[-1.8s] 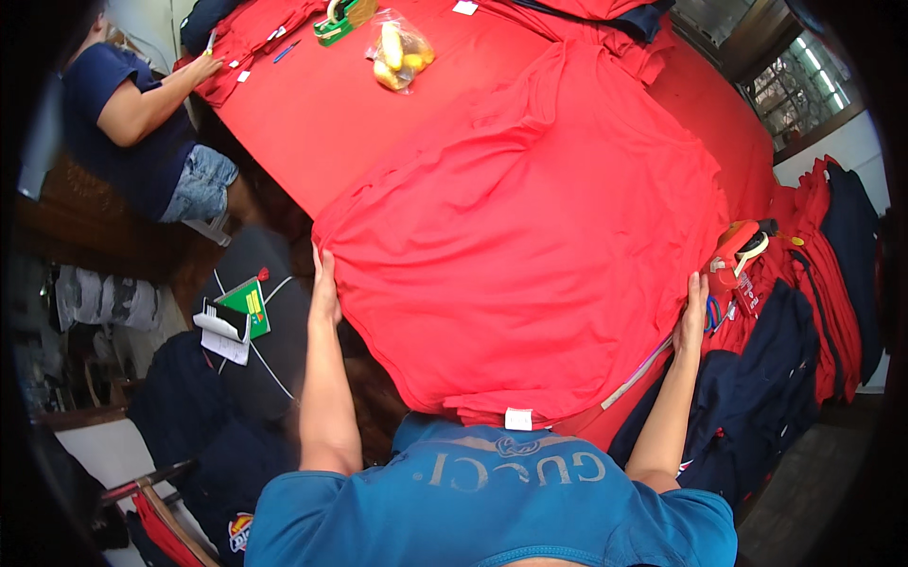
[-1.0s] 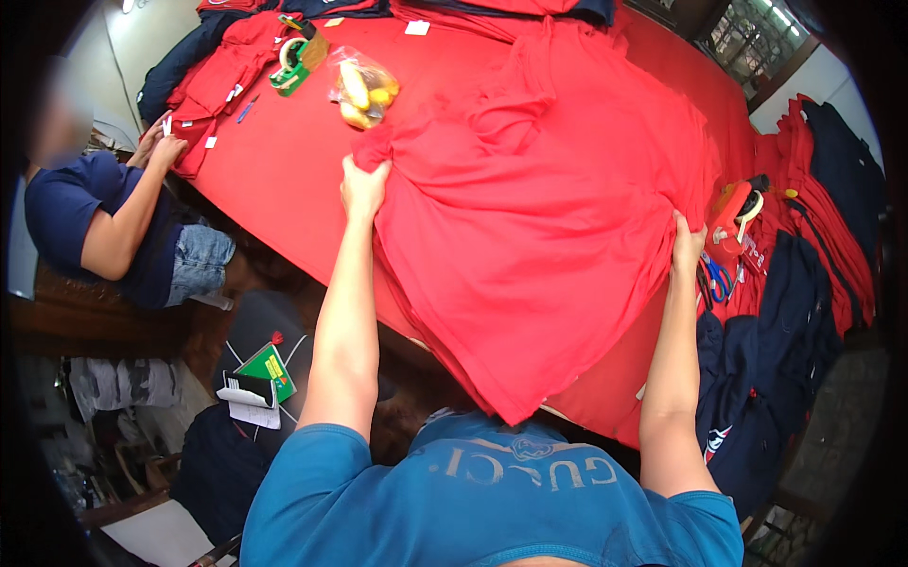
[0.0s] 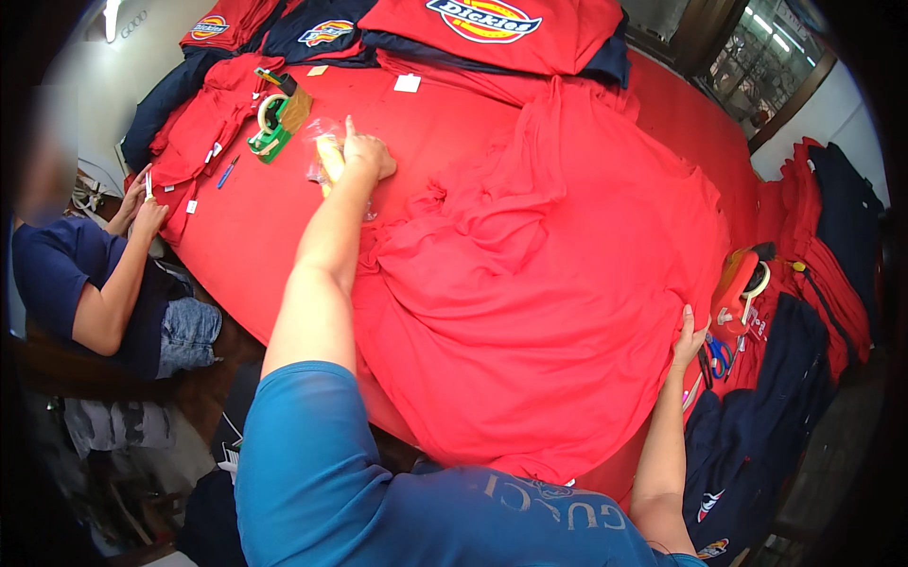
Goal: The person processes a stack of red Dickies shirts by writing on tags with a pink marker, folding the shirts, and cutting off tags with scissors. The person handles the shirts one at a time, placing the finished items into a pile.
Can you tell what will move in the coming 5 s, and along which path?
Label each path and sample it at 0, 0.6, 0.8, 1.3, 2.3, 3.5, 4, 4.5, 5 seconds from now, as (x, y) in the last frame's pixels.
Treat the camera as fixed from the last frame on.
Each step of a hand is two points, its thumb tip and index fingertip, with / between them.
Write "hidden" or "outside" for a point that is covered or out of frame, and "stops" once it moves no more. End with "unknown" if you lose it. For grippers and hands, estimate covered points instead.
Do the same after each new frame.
stack of red shirts: (546, 291) (530, 308) (527, 326) (530, 385) (648, 413) (615, 368) (604, 456) stops
clear plastic bag of yellow fruit: (335, 162) (256, 224) (254, 228) (267, 241) stops
pink marker: hidden (680, 399) (680, 399) (680, 399) (680, 399) hidden (650, 411) (603, 391) (597, 403)
pink marker cap: hidden hidden hidden hidden (675, 469) hidden (617, 451) (574, 460) (586, 463)
left hand: (382, 156)/(370, 149) (301, 213)/(294, 184) (298, 207)/(296, 174) (321, 405)/(327, 389) (493, 423)/(502, 340) (526, 352)/(542, 314) (602, 459)/(601, 443) (586, 457)/(582, 442) (583, 461)/(580, 450)
right hand: (689, 309)/(696, 303) (687, 300)/(696, 294) (687, 297)/(697, 294) (676, 355)/(668, 340) (587, 384)/(605, 332) (667, 401)/(684, 384) (630, 451)/(637, 435) (652, 431)/(645, 419) (646, 443)/(637, 436)

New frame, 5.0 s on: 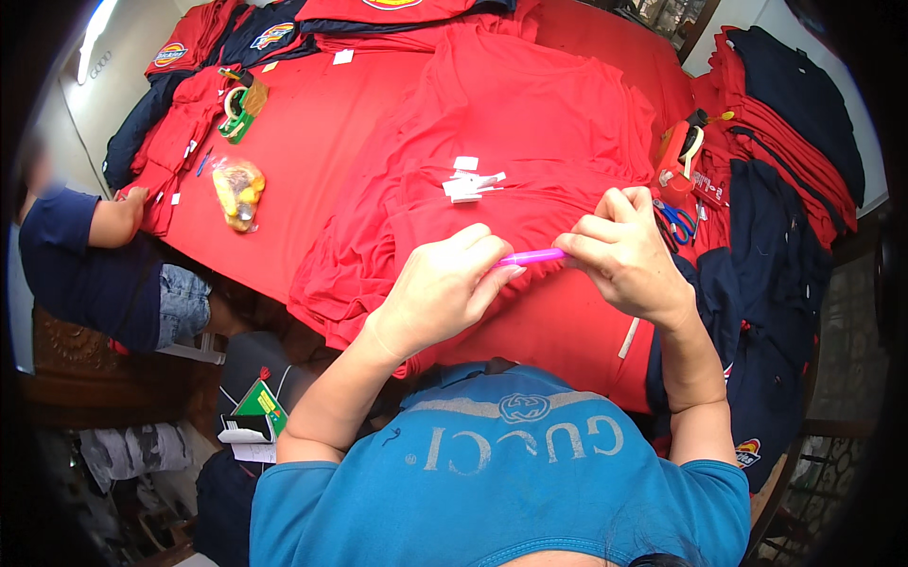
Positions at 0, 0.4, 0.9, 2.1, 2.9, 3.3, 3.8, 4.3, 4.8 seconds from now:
stack of red shirts: (482, 184) (482, 184) (465, 186) (466, 194) (472, 194) (470, 196) (476, 193) (487, 193) (493, 193)
pink marker: (539, 257) (558, 209) (508, 218) (538, 224) (539, 247) (538, 252) (567, 225) (559, 189) (586, 172)
pink marker cap: (505, 261) (494, 299) (478, 347) (478, 347) (478, 347) (478, 347) (478, 347) (478, 347) hidden
left hand: (510, 273)/(503, 260) (459, 193)/(441, 152) (447, 221)/(441, 179) (460, 223)/(445, 192) (480, 264)/(471, 249) (448, 213)/(446, 217) (481, 264)/(472, 223) (485, 251)/(478, 230) (507, 290)/(514, 279)
right hand: (584, 257)/(567, 246) (539, 244)/(533, 228) (483, 214)/(489, 206) (508, 226)/(522, 200) (501, 261)/(519, 237) (503, 257)/(519, 242) (537, 222)/(548, 211) (527, 198)/(542, 190) (557, 166)/(565, 161)

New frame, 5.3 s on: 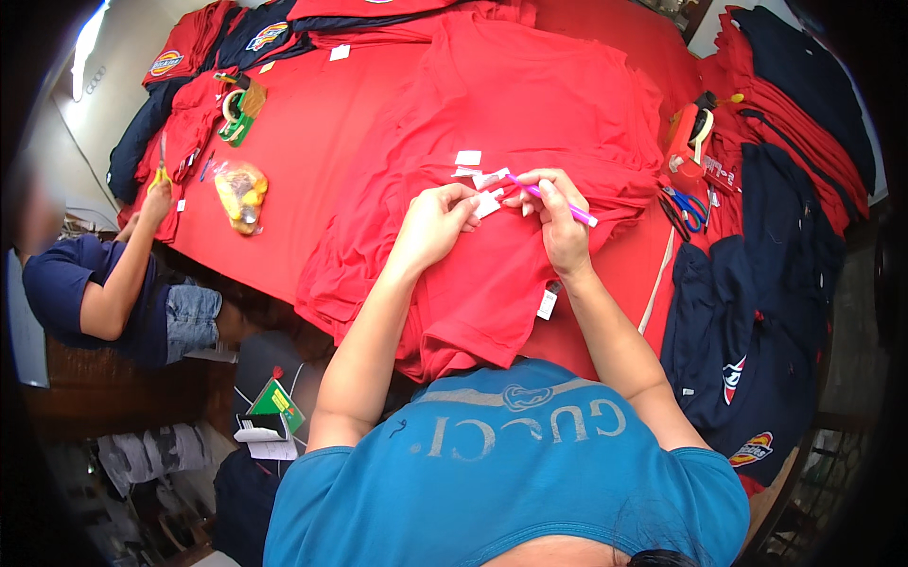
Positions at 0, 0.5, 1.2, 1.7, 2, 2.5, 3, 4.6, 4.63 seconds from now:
pink marker: (556, 203) (545, 212) (547, 228) (555, 237) (571, 244) (599, 301) (557, 255) (544, 267) (543, 272)
left hand: (476, 199)/(479, 204) (482, 210)/(475, 206) (480, 205)/(483, 204) (476, 195)/(478, 193) (490, 239)/(483, 229) (513, 261)/(514, 232) (505, 224)/(503, 230) (504, 265)/(506, 260) (506, 270)/(508, 263)
right hand: (542, 184)/(521, 179) (521, 198)/(523, 183) (529, 210)/(517, 207) (553, 228)/(534, 200) (578, 228)/(545, 215) (600, 287)/(569, 278) (534, 231)/(532, 232) (524, 259)/(524, 235) (527, 263)/(526, 236)

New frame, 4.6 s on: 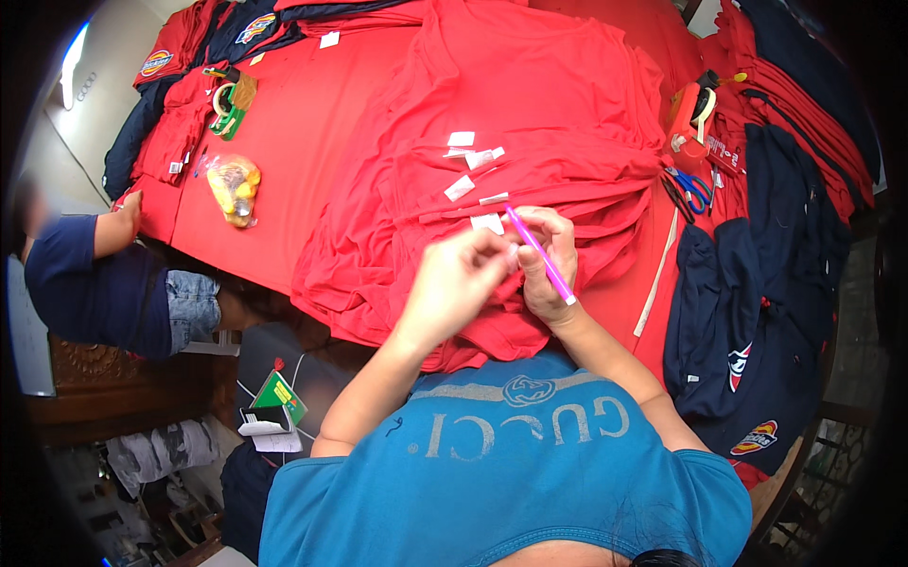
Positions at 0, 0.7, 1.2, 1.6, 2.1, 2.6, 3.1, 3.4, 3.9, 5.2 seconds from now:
pink marker: (541, 255) (542, 256) (547, 254) (552, 244) (561, 249) (564, 246) (604, 245) (587, 187) (528, 201) (608, 283)
left hand: (502, 254)/(504, 247) (486, 224)/(491, 225) (494, 220)/(485, 197) (483, 190)/(486, 196) (482, 161)/(475, 169) (488, 171)/(486, 178) (501, 201)/(497, 206) (533, 300)/(543, 288) (465, 197)/(460, 186) (506, 206)/(496, 171)
right hand: (523, 247)/(522, 218) (518, 233)/(510, 232) (524, 242)/(527, 223) (524, 225)/(522, 213) (543, 235)/(537, 218) (540, 231)/(537, 215) (591, 229)/(580, 208) (564, 173)/(555, 149) (506, 181)/(495, 191) (628, 293)/(579, 247)

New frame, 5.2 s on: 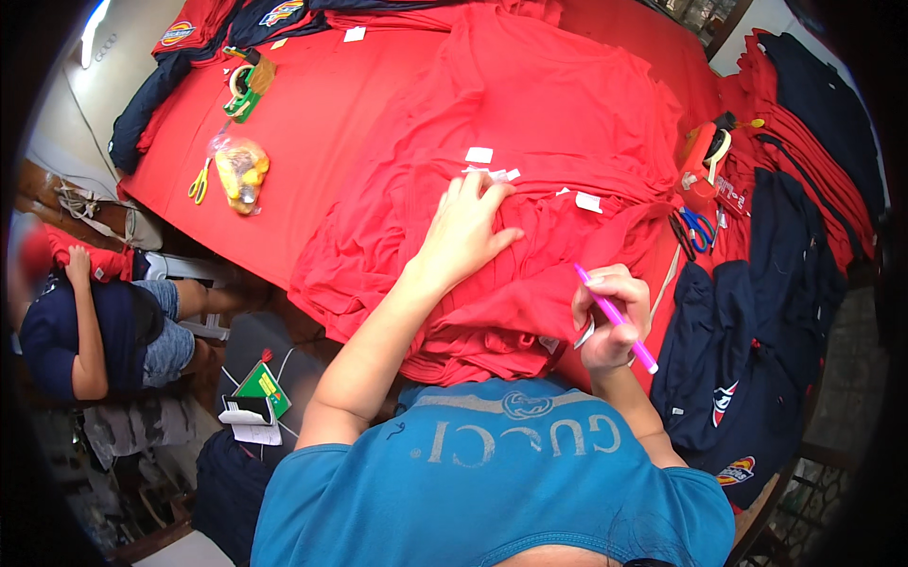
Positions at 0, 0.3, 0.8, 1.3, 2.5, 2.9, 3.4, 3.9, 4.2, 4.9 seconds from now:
stack of red shirts: (490, 193) (495, 194) (515, 190) (516, 190) (508, 190) (499, 191) (492, 189) (494, 187) stops
pink marker: (614, 318) (622, 318) (626, 229) (633, 258) (620, 260) (636, 253) (581, 219) (581, 237) (565, 217) (580, 231)
left hand: (518, 227)/(512, 191) (576, 217)/(581, 198) (588, 193)/(584, 199) (570, 268)/(561, 246) (556, 241)/(558, 230) (501, 203)/(500, 184) (510, 209)/(513, 207) (495, 174)/(489, 168) (506, 184)/(506, 184) (512, 179)/(505, 171)
right hand: (633, 330)/(589, 278) (625, 311)/(600, 275) (617, 201)/(607, 203) (626, 240)/(624, 221) (621, 249)/(621, 215) (624, 225)/(610, 216) (556, 196)/(551, 188) (563, 212)/(547, 205) (542, 194)/(531, 190) (565, 205)/(556, 194)

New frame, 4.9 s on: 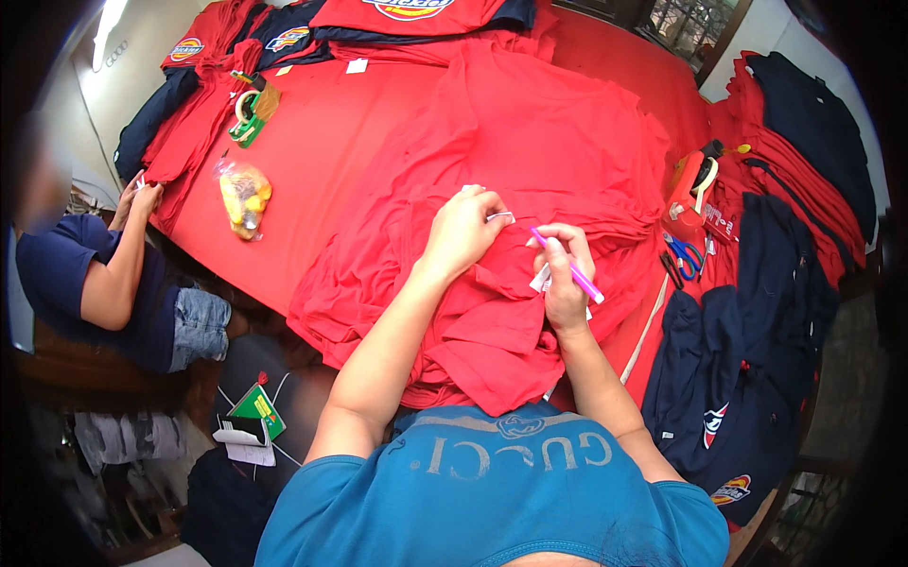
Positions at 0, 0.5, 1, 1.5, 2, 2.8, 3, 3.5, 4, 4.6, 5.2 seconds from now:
pink marker: (566, 265) (570, 259) (572, 283) (542, 254) (554, 266) (558, 253) (560, 274) (568, 285) (526, 254) (551, 278) (534, 262)
left hand: (503, 216)/(496, 207) (510, 221)/(505, 227) (495, 268)/(486, 255) (482, 221)/(483, 228) (475, 212)/(473, 201) (498, 229)/(503, 231) (509, 249)/(510, 235) (467, 227)/(466, 211) (477, 234)/(483, 237) (450, 201)/(438, 189) (484, 231)/(486, 231)
right hand: (552, 240)/(543, 230) (549, 235)/(547, 225) (553, 263)/(545, 247) (516, 231)/(508, 231) (537, 247)/(535, 220) (533, 232)/(543, 208) (544, 253)/(545, 225) (548, 266)/(536, 251) (506, 233)/(501, 232) (560, 279)/(533, 224) (515, 239)/(504, 238)

